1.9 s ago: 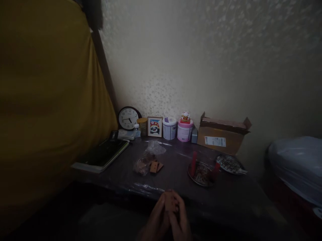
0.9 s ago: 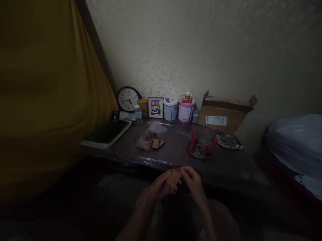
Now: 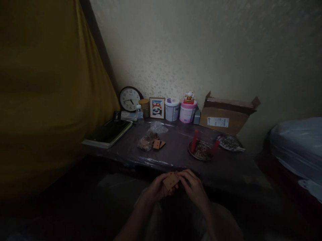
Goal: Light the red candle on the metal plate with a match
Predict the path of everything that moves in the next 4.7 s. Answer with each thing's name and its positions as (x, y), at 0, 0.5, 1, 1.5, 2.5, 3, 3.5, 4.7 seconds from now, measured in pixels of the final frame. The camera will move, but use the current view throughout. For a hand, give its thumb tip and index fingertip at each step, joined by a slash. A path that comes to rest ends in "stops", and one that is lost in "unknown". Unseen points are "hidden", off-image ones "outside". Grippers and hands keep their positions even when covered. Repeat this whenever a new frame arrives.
small brown matchbox: (171, 181) (171, 181) (171, 182) (172, 184) (172, 183) (171, 183) (174, 177) (172, 174)
wooden matchstick: hidden hidden hidden hidden hidden (179, 177) (182, 172) (177, 175)
left hand: (169, 173)/(177, 176) (169, 172)/(178, 176) (169, 173)/(178, 176) (169, 174)/(177, 178) (170, 175)/(178, 177) (168, 175)/(176, 173) (170, 171)/(175, 165) (168, 170)/(171, 166)
right hand: (181, 176)/(177, 177) (180, 177)/(176, 178) (180, 178)/(178, 182) (180, 179)/(178, 184) (180, 179)/(179, 185) (183, 178)/(182, 182) (184, 175)/(182, 177) (178, 180)/(178, 182)

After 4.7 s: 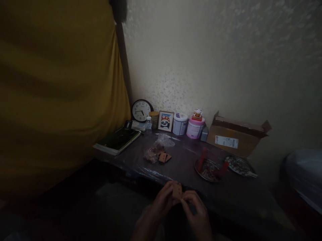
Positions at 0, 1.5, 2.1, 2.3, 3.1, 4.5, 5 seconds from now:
small brown matchbox: (177, 192) (183, 199) (185, 197) (186, 195) (181, 188) (183, 186) (176, 191)
wooden matchstick: (183, 194) (194, 189) (196, 187) (199, 187) (199, 187) (204, 181) (209, 178)
left hand: (173, 187)/(176, 183) (177, 195)/(181, 190) (178, 198)/(181, 190) (177, 198)/(181, 190) (177, 187)/(180, 184) (181, 186)/(181, 183) (174, 188)/(176, 186)
right hand: (184, 200)/(183, 203) (192, 193)/(195, 183) (194, 191)/(196, 184) (197, 190)/(198, 185) (206, 190)/(202, 187) (207, 184)/(203, 180) unknown

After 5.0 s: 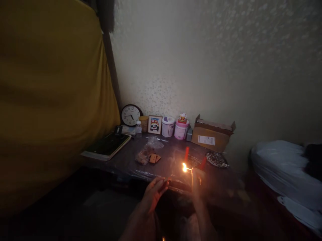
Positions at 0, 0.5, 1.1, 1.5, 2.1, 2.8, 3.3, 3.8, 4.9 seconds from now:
wooden matchstick: (190, 170) (194, 167) (196, 161) (197, 157) (196, 150) (193, 148) stops
left hand: (163, 181)/(164, 180) (156, 186)/(159, 183) (154, 187)/(159, 184) stops

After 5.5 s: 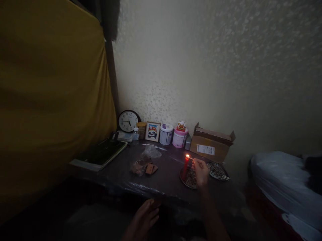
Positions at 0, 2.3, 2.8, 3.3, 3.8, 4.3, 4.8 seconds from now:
small brown matchbox: (156, 204) (159, 204) (160, 203) (162, 203) (164, 202) (162, 206) (161, 205)
wooden matchstick: (191, 158) (232, 179) (227, 176) hidden hidden hidden hidden
left hand: (148, 205)/(152, 201) (152, 203)/(157, 199) (153, 201)/(158, 199) (155, 202)/(161, 199) (157, 207)/(162, 202) (157, 211)/(161, 201) (158, 212)/(161, 200)
right hand: (194, 159)/(194, 160) (237, 181)/(236, 183) (229, 176)/(229, 178) (242, 176)/(240, 177) (167, 202)/(164, 206) (162, 212)/(162, 211) (162, 212)/(160, 209)

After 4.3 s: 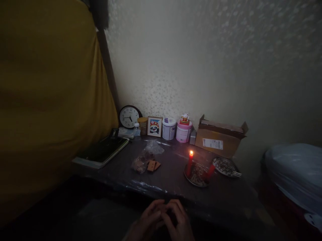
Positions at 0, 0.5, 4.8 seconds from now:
right hand: (165, 213)/(164, 212) (164, 214)/(162, 211) (162, 214)/(162, 200)

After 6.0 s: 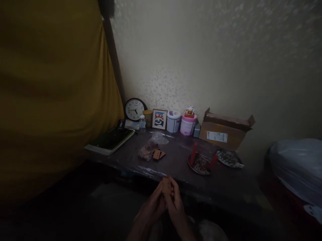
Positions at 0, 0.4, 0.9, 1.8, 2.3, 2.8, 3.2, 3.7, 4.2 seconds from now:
small brown matchbox: (167, 187) (168, 191) (169, 195) (168, 196) (169, 198) (168, 196) (169, 198) stops
left hand: (163, 186)/(169, 181) (163, 188)/(170, 183) (164, 189)/(173, 186) (163, 190)/(171, 188) (164, 191)/(173, 189) (163, 190)/(173, 190) (164, 191)/(173, 189) (164, 192)/(173, 190) (166, 193)/(173, 190)
right hand: (167, 190)/(170, 178) (174, 185)/(172, 185) (176, 184)/(174, 186) (175, 187)/(174, 188) (177, 189)/(174, 189) (178, 190)/(173, 188) (177, 193)/(174, 194) (179, 192)/(177, 191) (177, 195)/(174, 197)

